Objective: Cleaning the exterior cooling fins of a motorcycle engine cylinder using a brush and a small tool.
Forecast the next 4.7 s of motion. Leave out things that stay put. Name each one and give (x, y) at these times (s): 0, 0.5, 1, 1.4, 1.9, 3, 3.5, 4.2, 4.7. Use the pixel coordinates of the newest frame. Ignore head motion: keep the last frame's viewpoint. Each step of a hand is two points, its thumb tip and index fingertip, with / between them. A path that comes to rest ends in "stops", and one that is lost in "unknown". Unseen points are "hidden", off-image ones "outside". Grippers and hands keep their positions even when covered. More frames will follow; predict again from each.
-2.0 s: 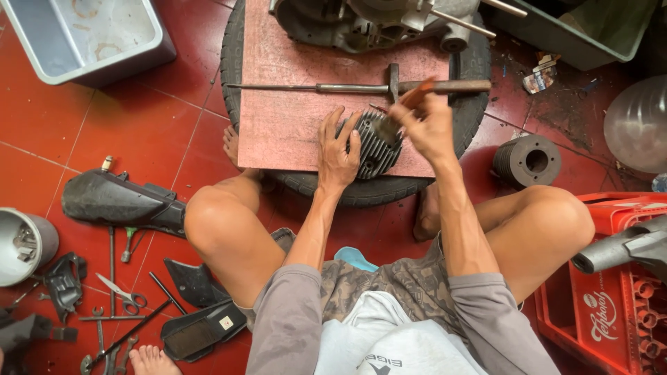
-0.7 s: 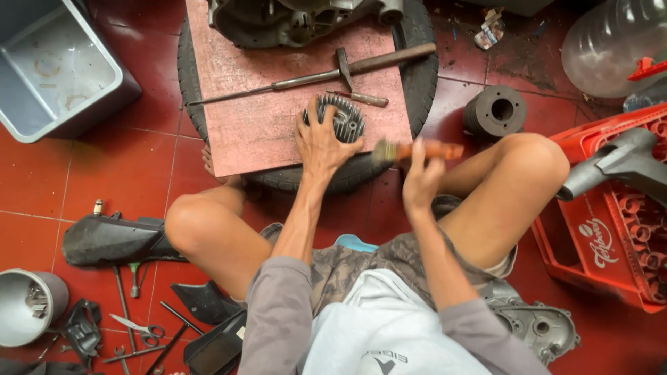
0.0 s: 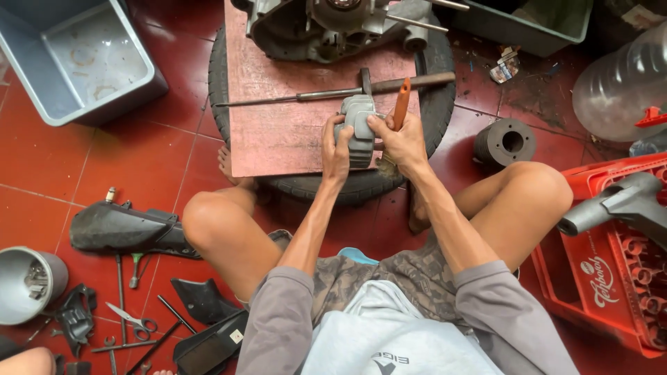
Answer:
orange-handled paintbrush: (397, 125) (389, 129) (413, 57) (402, 71) (398, 72) (395, 83) (398, 85) (405, 77) (400, 83)
left hand: (356, 127)/(353, 120) (374, 153)/(339, 116) (370, 149)/(347, 109) (373, 154)/(352, 112) (372, 151)/(350, 110) (372, 150)/(347, 106) (374, 152)/(350, 109) (371, 145)/(346, 107) (370, 146)/(345, 109)
right hand: (373, 117)/(392, 129) (384, 103)/(380, 128) (416, 46)/(419, 41) (398, 71)/(401, 66) (394, 71)/(396, 62) (390, 79)/(391, 75) (399, 68)/(401, 72) (403, 68)/(391, 71) (401, 72)/(392, 78)

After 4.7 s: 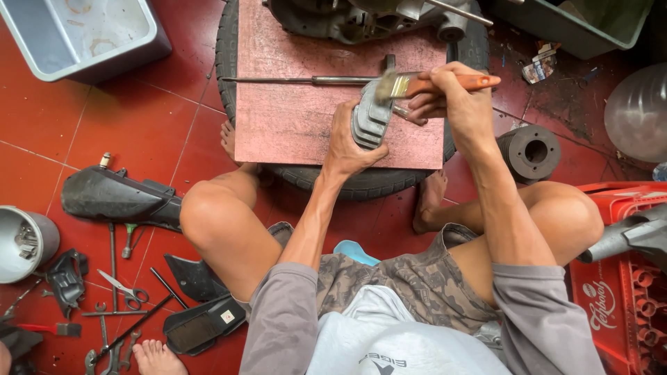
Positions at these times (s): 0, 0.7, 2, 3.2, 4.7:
finned metal cylinder head: (372, 115) (376, 117) (372, 114) (349, 109) (352, 107)
orange-handled paintbrush: (435, 84) (440, 84) (391, 118) (427, 88) (432, 94)
left hand: (386, 145)/(364, 100) (390, 147)/(367, 102) (394, 142)/(368, 103) (369, 136)/(345, 101) (365, 113)/(370, 107)
right hand: (438, 72)/(426, 77) (447, 71)/(434, 79) (378, 109)/(378, 119) (428, 102)/(428, 80) (401, 110)/(399, 100)

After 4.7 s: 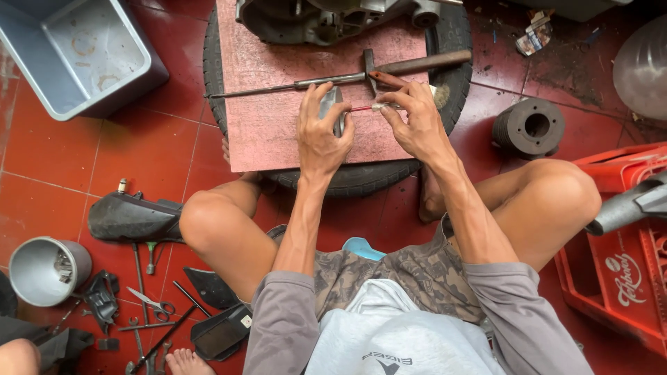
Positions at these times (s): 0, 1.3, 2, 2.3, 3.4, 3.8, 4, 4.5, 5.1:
left hand: (346, 116)/(349, 110) (349, 115)/(347, 118) (347, 113)/(346, 117) (349, 119)/(347, 117) (349, 116)/(348, 116) (349, 117)/(347, 112) (350, 117)/(347, 112) (347, 116)/(345, 111) (343, 123)/(338, 90)
right hand: (377, 109)/(373, 99) (371, 107)/(376, 107) (406, 92)/(398, 92) (376, 101)/(381, 99) (368, 115)/(379, 102) (370, 109)/(381, 107) (369, 105)/(382, 113) (368, 112)/(365, 103) (370, 111)/(375, 112)

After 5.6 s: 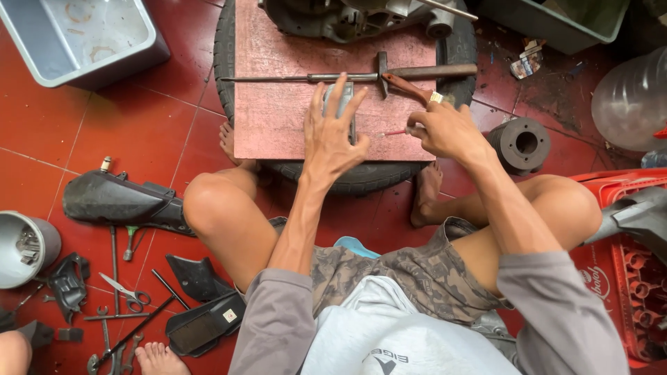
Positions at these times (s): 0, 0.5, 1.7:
small clear and red screwdriver: (404, 131) (388, 131) (392, 129)
left hand: (358, 137)/(365, 91) (361, 142)/(366, 122) (367, 147)/(363, 128)
right hand: (414, 132)/(413, 127) (394, 135)/(392, 125) (419, 111)/(413, 111)

